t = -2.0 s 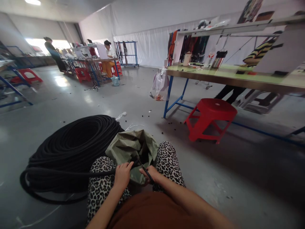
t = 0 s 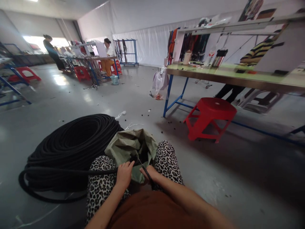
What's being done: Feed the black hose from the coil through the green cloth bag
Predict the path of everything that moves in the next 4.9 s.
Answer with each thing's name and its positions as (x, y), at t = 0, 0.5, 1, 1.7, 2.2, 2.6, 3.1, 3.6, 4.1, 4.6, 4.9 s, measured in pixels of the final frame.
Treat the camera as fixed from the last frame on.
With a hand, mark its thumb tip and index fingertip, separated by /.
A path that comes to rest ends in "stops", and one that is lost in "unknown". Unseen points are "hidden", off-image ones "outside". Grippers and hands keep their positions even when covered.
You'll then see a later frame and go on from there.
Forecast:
black hose: (91, 172) (91, 172) (91, 172) (91, 173) (90, 172) (90, 170) (92, 169) (92, 169) (92, 168) stops

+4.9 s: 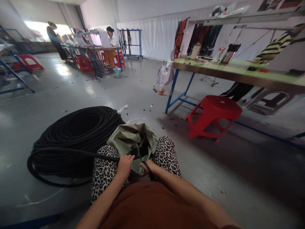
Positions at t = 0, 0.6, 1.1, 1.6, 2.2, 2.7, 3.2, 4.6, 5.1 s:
right hand: (137, 166)/(141, 169) (139, 163)/(142, 168) (141, 157)/(143, 166) (141, 158)/(143, 167) (139, 158)/(141, 167) (139, 158)/(140, 167) (140, 161)/(142, 167) (137, 165)/(140, 168) (137, 164)/(142, 168)

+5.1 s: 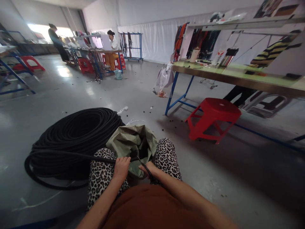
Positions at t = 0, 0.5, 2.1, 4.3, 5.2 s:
right hand: (137, 166)/(141, 170) (140, 160)/(141, 169) (137, 162)/(140, 169) unknown

